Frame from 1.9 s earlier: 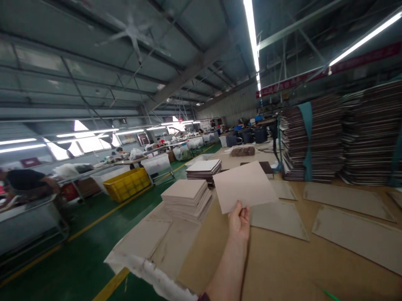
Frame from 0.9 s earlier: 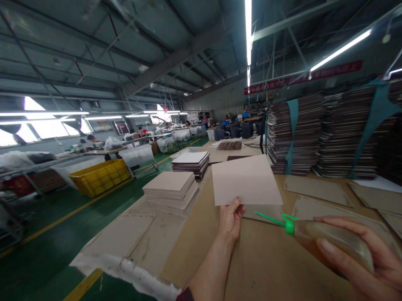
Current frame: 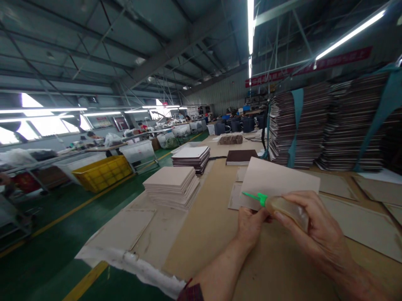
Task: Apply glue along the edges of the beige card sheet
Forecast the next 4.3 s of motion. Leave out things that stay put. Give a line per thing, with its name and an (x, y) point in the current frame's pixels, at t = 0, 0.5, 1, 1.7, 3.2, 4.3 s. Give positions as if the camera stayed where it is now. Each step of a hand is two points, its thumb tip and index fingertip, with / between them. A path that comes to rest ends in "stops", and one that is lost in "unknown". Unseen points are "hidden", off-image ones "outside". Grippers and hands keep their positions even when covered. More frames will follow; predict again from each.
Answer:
beige card sheet: (278, 187) (279, 189) (280, 191) (282, 191) (284, 201) (288, 204)
glue bottle with green nozzle: (283, 210) (280, 219) (286, 212) (293, 202) (314, 182) (310, 183)
left hand: (276, 206)/(272, 208) (277, 207)/(274, 212) (279, 208)/(273, 211) (278, 211)/(274, 212) (281, 215)/(277, 211) (283, 216)/(278, 215)
right hand: (279, 209)/(281, 203) (278, 218)/(276, 211) (282, 209)/(283, 202) (288, 204)/(290, 197) (310, 182)/(317, 173) (309, 181)/(310, 175)

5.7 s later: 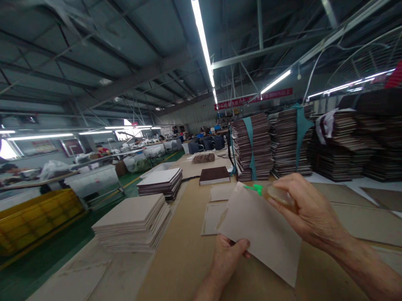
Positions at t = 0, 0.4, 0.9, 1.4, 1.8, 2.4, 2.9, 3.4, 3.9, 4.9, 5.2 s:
beige card sheet: (260, 229) (261, 229) (260, 228) (263, 231) (261, 231) (260, 232) (261, 233) (257, 230) (256, 229) (253, 228) (252, 227)
glue bottle with green nozzle: (278, 196) (286, 201) (303, 212) (309, 214) (315, 219) (325, 229) (334, 233) (340, 238) (356, 247) (361, 255) (357, 256)
left hand: (254, 241)/(249, 236) (253, 241)/(247, 233) (252, 240)/(247, 233) (253, 244)/(248, 236) (250, 242)/(244, 228) (251, 243)/(245, 235) (250, 243)/(245, 235) (247, 240)/(241, 231) (246, 239)/(239, 229) stops
right hand: (274, 199)/(275, 194) (280, 202)/(282, 199) (293, 209)/(295, 208) (301, 212)/(300, 208) (308, 219)/(307, 215) (313, 226)/(316, 226) (326, 233)/(325, 229) (333, 240)/(335, 240) (345, 244)/(343, 239) (352, 256)/(348, 246) (350, 257)/(346, 248)

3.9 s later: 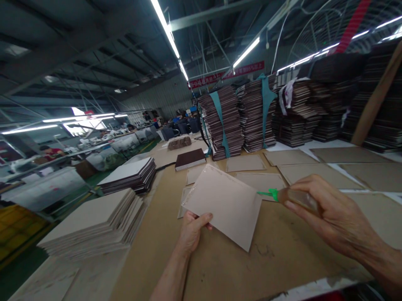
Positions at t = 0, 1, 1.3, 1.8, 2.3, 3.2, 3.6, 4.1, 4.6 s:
beige card sheet: (223, 203) (221, 203) (220, 203) (219, 200) stops
glue bottle with green nozzle: (295, 200) (298, 206) (295, 207) (299, 203) (295, 205) (293, 220) (287, 236) (287, 237) (287, 244)
left hand: (214, 214)/(209, 207) (211, 214)/(207, 207) (211, 214)/(207, 209) (210, 212)/(205, 201) (210, 211)/(205, 204) (210, 211)/(204, 197) stops
right hand: (287, 200)/(287, 196) (292, 208)/(290, 201) (290, 209)/(289, 202) (294, 207)/(295, 197) (292, 210)/(294, 199) (291, 223)/(291, 211) (286, 243)/(281, 231) (286, 249)/(281, 236) (286, 250)/(280, 235)

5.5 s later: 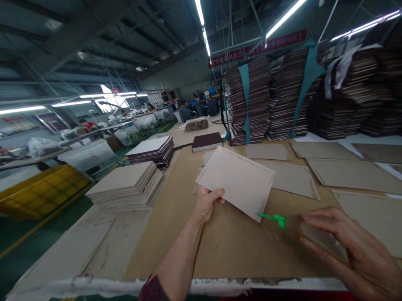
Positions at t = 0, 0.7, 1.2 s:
glue bottle with green nozzle: (310, 233) (313, 223) (305, 240)

